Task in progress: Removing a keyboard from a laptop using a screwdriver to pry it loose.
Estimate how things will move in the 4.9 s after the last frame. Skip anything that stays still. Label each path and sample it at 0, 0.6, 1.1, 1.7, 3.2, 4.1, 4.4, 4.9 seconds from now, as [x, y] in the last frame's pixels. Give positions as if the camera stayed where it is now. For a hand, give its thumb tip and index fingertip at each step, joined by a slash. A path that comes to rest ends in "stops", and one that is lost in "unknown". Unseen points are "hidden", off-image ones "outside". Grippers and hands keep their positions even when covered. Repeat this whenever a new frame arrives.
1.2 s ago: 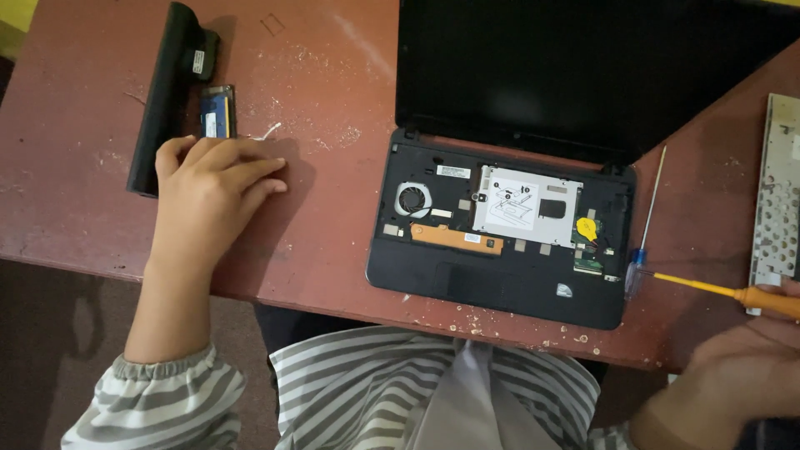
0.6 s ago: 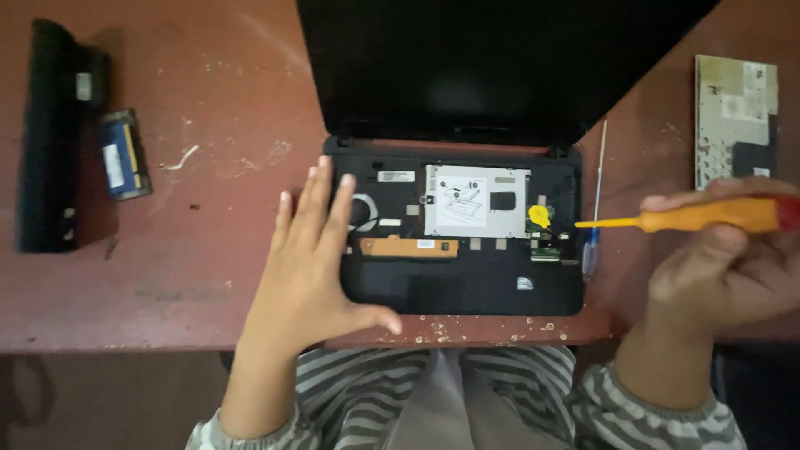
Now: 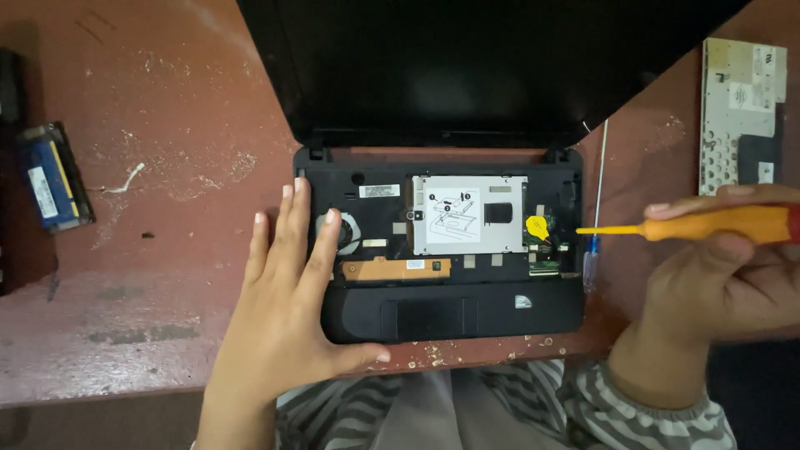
orange screwdriver with red cap: [688, 226] [683, 225] [682, 224] [664, 217] [671, 227] stops
right hand: [728, 246]/[736, 194] [696, 237]/[774, 186] [748, 230]/[751, 198] [674, 188]/[683, 174] [691, 203]/[743, 203] [755, 225]/[759, 191] [738, 212]/[756, 175] [746, 203]/[724, 183]

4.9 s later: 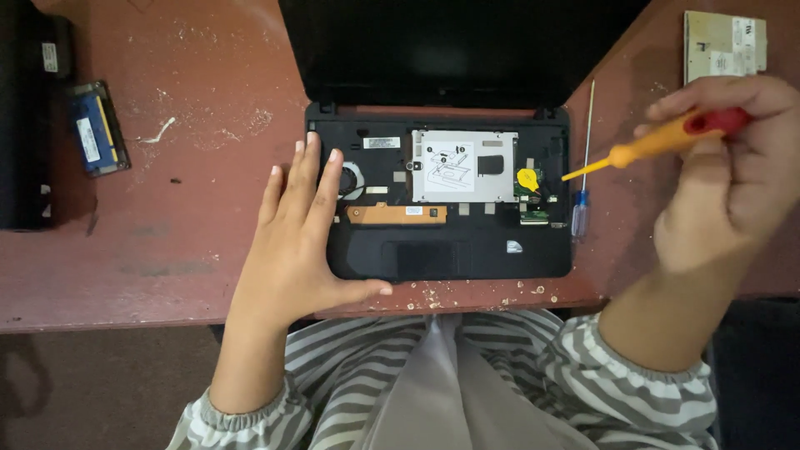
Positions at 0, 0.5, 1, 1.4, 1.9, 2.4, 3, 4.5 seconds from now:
orange screwdriver with red cap: [648, 146] [646, 149] [647, 146] [640, 150] [637, 151] [647, 153] [606, 219] [622, 191]
small black screw: hidden hidden hidden hidden hidden hidden [448, 248] [179, 162]
left hand: [396, 289]/[336, 156] [398, 290]/[338, 154] [398, 289]/[337, 154] [397, 288]/[336, 153] [397, 288]/[334, 153] [396, 287]/[331, 152] [455, 273]/[433, 219] [377, 288]/[321, 152]
right hand: [704, 118]/[688, 107] [693, 141]/[709, 106] [692, 147]/[707, 107] [662, 128]/[715, 90] [667, 130]/[705, 97] [673, 128]/[706, 109] [700, 219]/[730, 191] [654, 197]/[688, 148]

